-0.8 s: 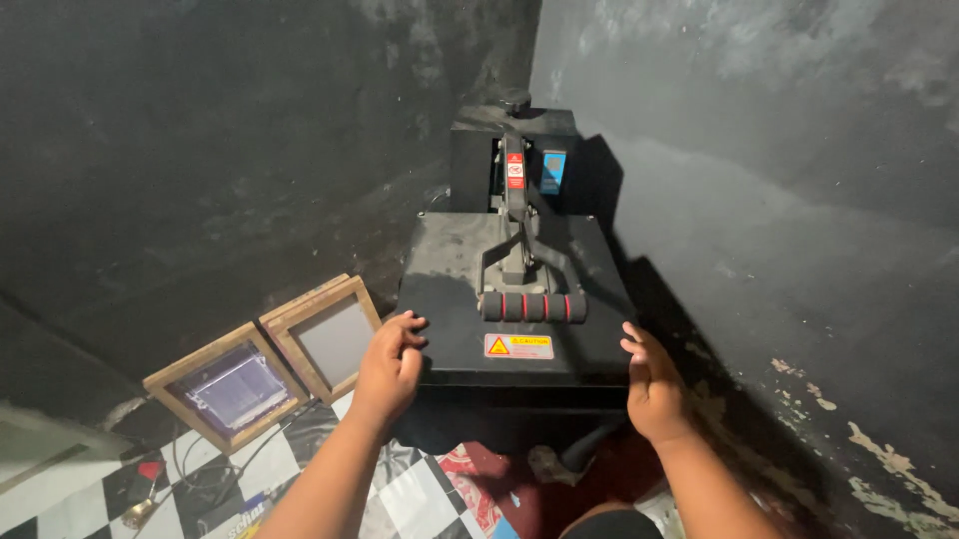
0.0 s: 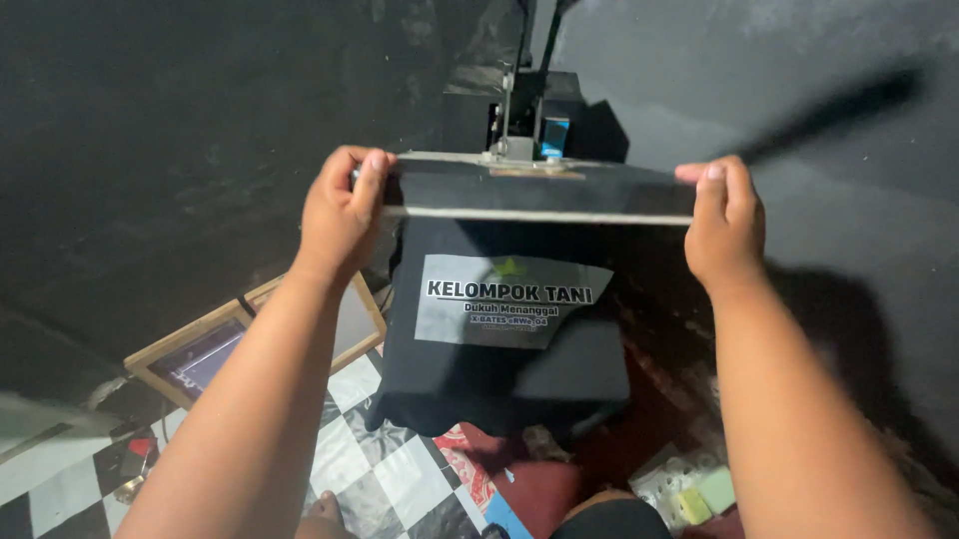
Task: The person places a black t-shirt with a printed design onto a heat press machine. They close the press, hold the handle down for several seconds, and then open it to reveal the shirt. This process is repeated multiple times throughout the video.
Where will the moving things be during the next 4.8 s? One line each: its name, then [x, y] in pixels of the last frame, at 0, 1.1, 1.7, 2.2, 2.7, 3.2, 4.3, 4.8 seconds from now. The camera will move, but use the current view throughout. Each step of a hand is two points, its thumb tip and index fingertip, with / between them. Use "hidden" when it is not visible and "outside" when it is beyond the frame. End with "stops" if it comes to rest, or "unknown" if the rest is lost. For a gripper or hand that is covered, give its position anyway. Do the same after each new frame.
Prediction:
left hand: [382, 159]/[389, 166] [467, 375]/[457, 339] [461, 377]/[456, 342] [459, 376]/[456, 341] [460, 377]/[456, 340] [457, 377]/[456, 338] [460, 376]/[451, 329] [460, 416]/[459, 371]
right hand: [717, 171]/[689, 182] [538, 378]/[534, 345] [540, 381]/[533, 348] [540, 380]/[532, 346] [541, 379]/[532, 347] [542, 378]/[533, 345] [543, 378]/[537, 341] [555, 410]/[554, 368]

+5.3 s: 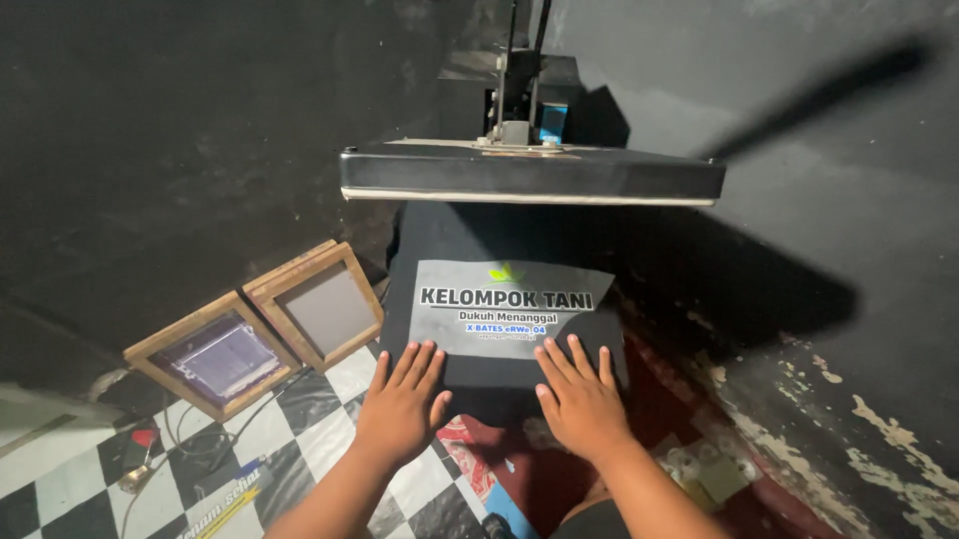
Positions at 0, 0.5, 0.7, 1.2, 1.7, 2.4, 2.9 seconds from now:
left hand: [447, 395]/[440, 353] [445, 394]/[435, 351] [444, 394]/[434, 350] [452, 397]/[438, 347] [433, 408]/[430, 363] [424, 396]/[417, 356] [427, 397]/[418, 356]
right hand: [541, 388]/[538, 350] [539, 393]/[536, 351] [538, 391]/[536, 350] [534, 398]/[536, 349] [561, 407]/[559, 364] [579, 373]/[590, 334] [561, 377]/[559, 340]

